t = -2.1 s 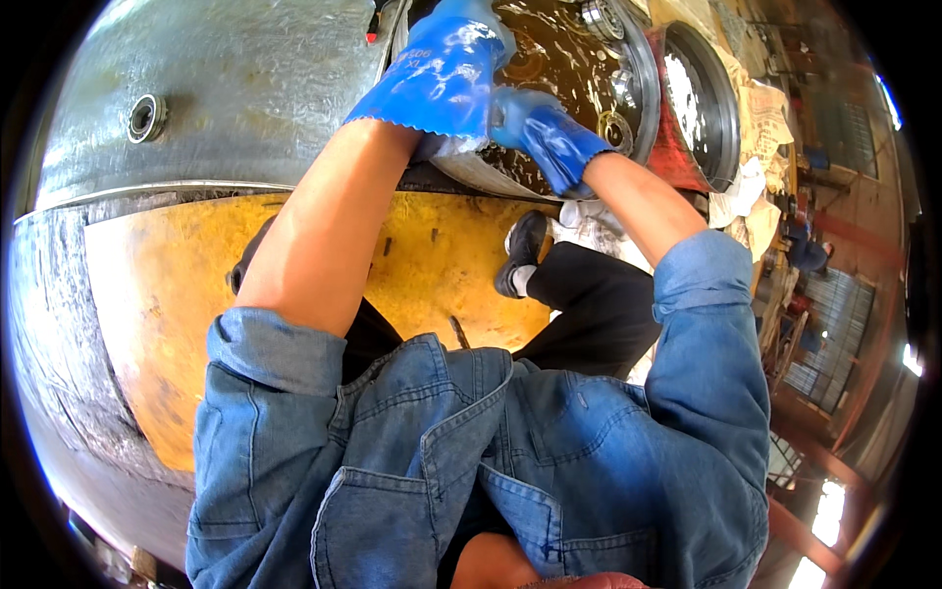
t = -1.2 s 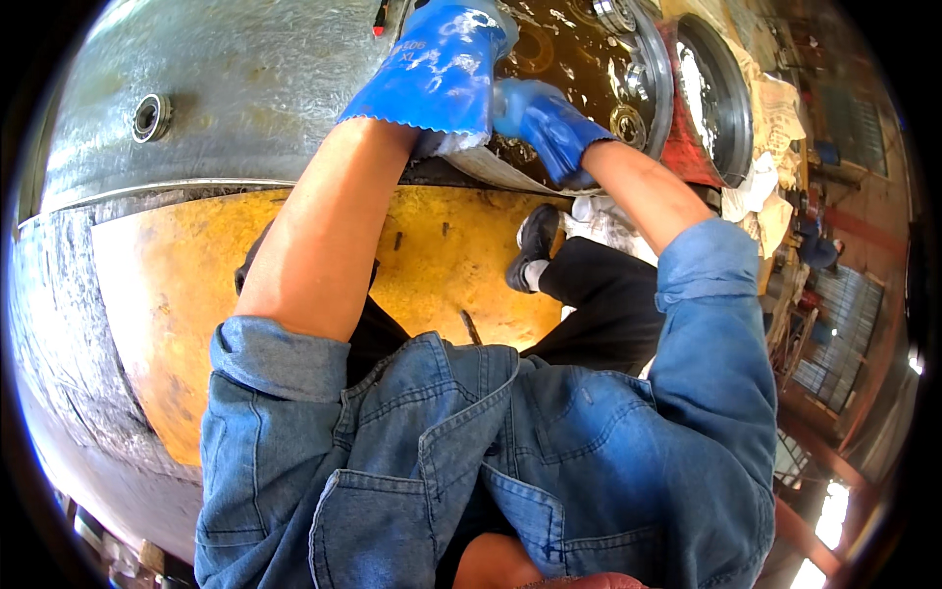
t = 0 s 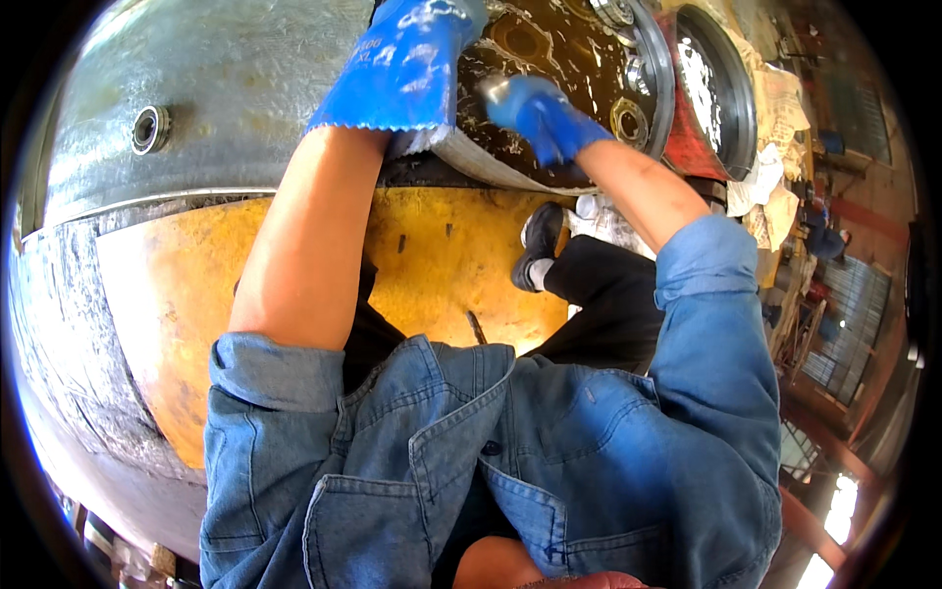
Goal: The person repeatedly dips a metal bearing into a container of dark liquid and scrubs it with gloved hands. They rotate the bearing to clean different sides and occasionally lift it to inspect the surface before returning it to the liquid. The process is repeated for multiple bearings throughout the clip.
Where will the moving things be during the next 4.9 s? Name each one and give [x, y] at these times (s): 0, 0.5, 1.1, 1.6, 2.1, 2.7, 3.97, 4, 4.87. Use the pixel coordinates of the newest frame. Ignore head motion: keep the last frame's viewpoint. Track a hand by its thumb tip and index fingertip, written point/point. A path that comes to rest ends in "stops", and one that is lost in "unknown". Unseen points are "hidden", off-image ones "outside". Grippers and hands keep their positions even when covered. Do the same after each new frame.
steel roller bearing: [492, 90] [532, 79] [593, 68] [600, 60] [617, 61] [623, 68] [541, 52] [527, 41] [240, 111]
left hand: outside [456, 32]/[447, 2] [523, 98]/[533, 69] [558, 101]/[558, 60] [571, 92]/[567, 58] [571, 106]/[551, 64] [519, 78]/[519, 72] [504, 70]/[512, 61] [250, 124]/[249, 114]
right hand: [495, 112]/[495, 107] [542, 93]/[541, 85] [577, 101]/[607, 88] [583, 110]/[613, 82] [600, 109]/[630, 88] [599, 115]/[636, 93] [607, 85]/[623, 59] [614, 83]/[628, 59] [546, 123]/[546, 97]

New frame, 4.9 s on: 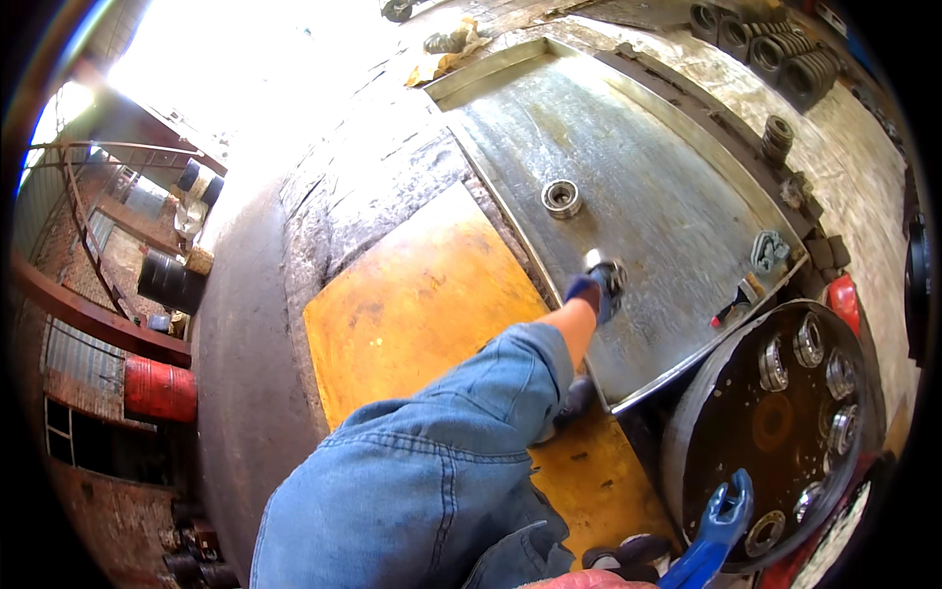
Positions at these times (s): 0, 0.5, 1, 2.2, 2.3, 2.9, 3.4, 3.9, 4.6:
steel roller bearing: [605, 271] [589, 217] stops
left hand: [600, 286]/[606, 278] [756, 294]/[751, 272] [718, 480]/[743, 458] [709, 491]/[713, 488] [718, 491]/[719, 488] [702, 470]/[710, 464] [719, 450]/[716, 447] [710, 456]/[721, 453] [723, 456]/[723, 455]
right hand: [722, 487]/[739, 471] [726, 494]/[745, 479] [785, 504]/[796, 498] [794, 514]/[804, 508] [794, 511]/[803, 504] [789, 511]/[797, 509] [791, 504]/[797, 503] [787, 502]/[794, 501] [762, 485]/[770, 480]

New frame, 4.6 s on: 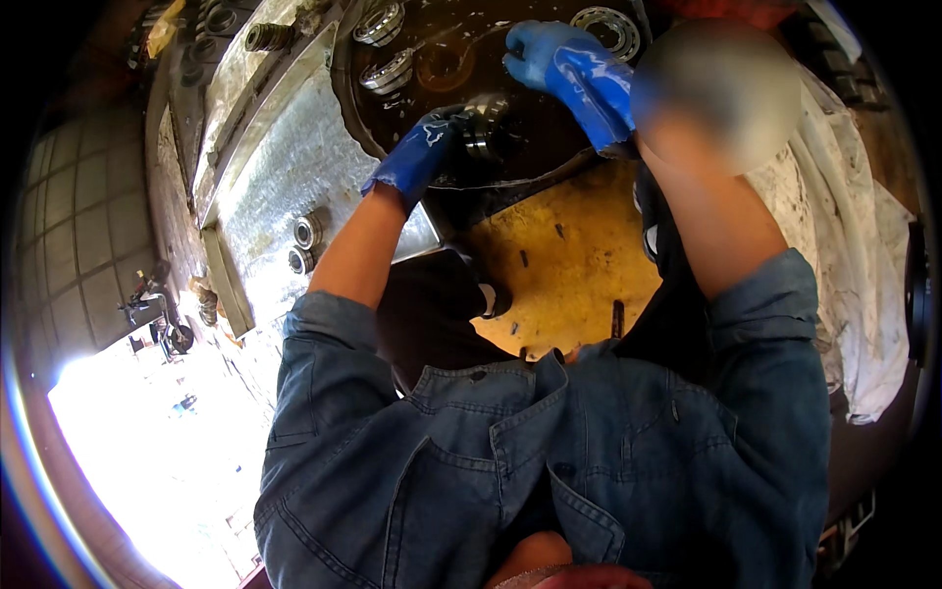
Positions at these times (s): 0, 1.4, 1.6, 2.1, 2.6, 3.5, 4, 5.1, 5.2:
steel roller bearing: [483, 127] [479, 149] [483, 150] [482, 145] [484, 146] [495, 145] stops
left hand: [474, 117]/[488, 110] [488, 121]/[481, 127] [486, 122]/[488, 132] [473, 128]/[484, 132] [476, 133]/[478, 131] [489, 126]/[498, 132] [471, 130]/[481, 134] [474, 134]/[477, 128] [471, 133]/[475, 126]
right hand: [508, 58]/[516, 42] [518, 134]/[517, 131] [521, 131]/[528, 127] [494, 135]/[499, 136] [477, 134]/[494, 137] [496, 126]/[503, 141] [516, 133]/[515, 139] [514, 138]/[524, 137] [515, 120]/[520, 117]

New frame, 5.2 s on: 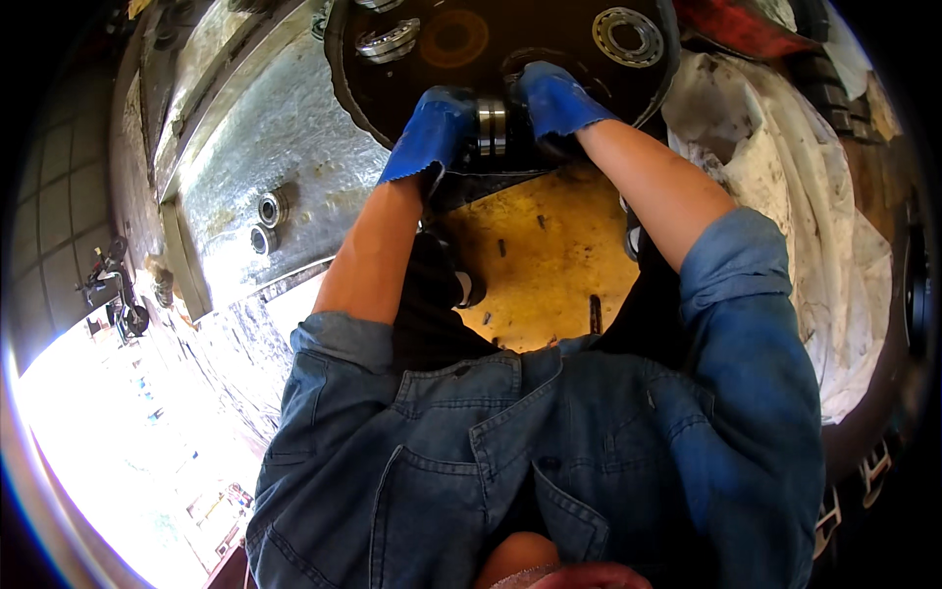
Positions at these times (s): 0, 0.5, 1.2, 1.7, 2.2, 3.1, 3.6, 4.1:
steel roller bearing: [492, 127] [498, 130] [513, 129] [516, 120] hidden hidden hidden hidden
left hand: [474, 114]/[477, 108] [441, 94]/[439, 74] [449, 33]/[441, 21] [410, 47]/[411, 27] [445, 34]/[439, 18] [434, 23]/[440, 11] [433, 28]/[436, 9] [432, 31]/[439, 14]
right hand: [519, 107]/[524, 104] [472, 100]/[487, 105] [505, 129]/[523, 128] [502, 129]/[520, 130] [519, 114]/[518, 107] [525, 88]/[526, 83] stops

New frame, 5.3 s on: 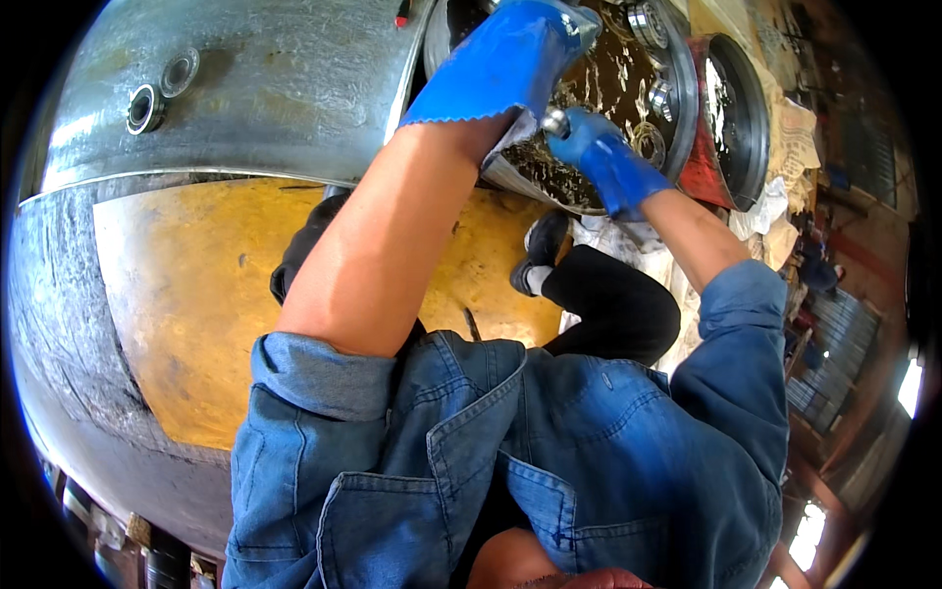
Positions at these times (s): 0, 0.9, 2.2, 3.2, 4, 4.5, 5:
steel roller bearing: [555, 124] [561, 129] [547, 108] [536, 112] [534, 112] [526, 115] [530, 133]
left hand: [575, 26]/[576, 29] [587, 22]/[587, 30] [551, 21]/[548, 27] [559, 1]/[547, 1] outside outside outside
right hand: [552, 145]/[552, 129] [547, 146]/[553, 140] [536, 130]/[547, 124] [534, 131]/[541, 117] [530, 129]/[540, 120] [530, 134]/[538, 118] [539, 144]/[542, 126]

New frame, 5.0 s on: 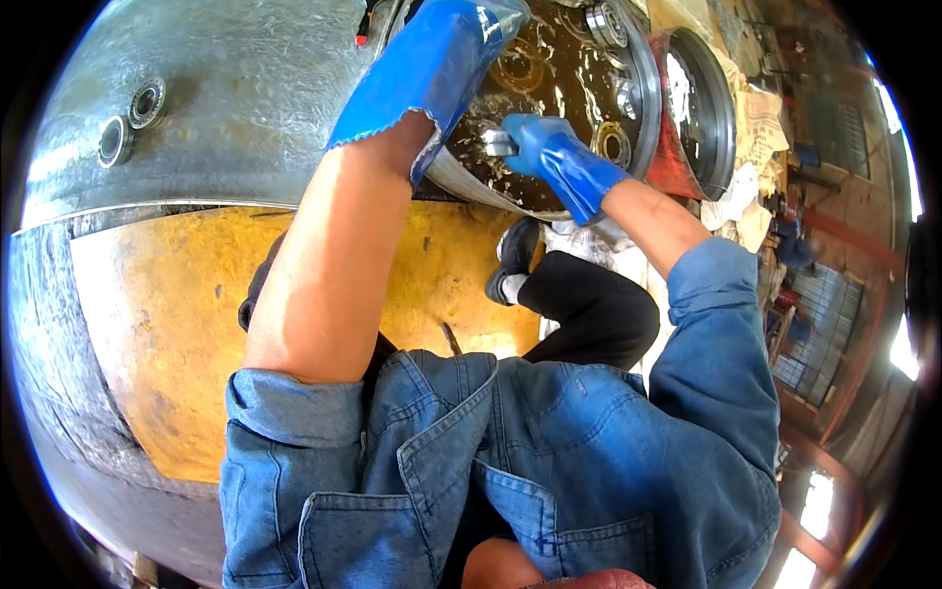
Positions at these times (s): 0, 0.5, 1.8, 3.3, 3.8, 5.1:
steel roller bearing: [497, 143] [501, 144] [511, 121] [553, 108] [540, 129] [578, 109]
left hand: [539, 4]/outside [526, 16]/outside [526, 18]/[509, 5] [523, 97]/[502, 96] [524, 114]/[505, 111] [552, 109]/[548, 87]
right hand: [507, 153]/[509, 135] [502, 153]/[508, 139] [509, 142]/[521, 135] [575, 132]/[572, 116] [569, 138]/[564, 126] [598, 127]/[605, 110]

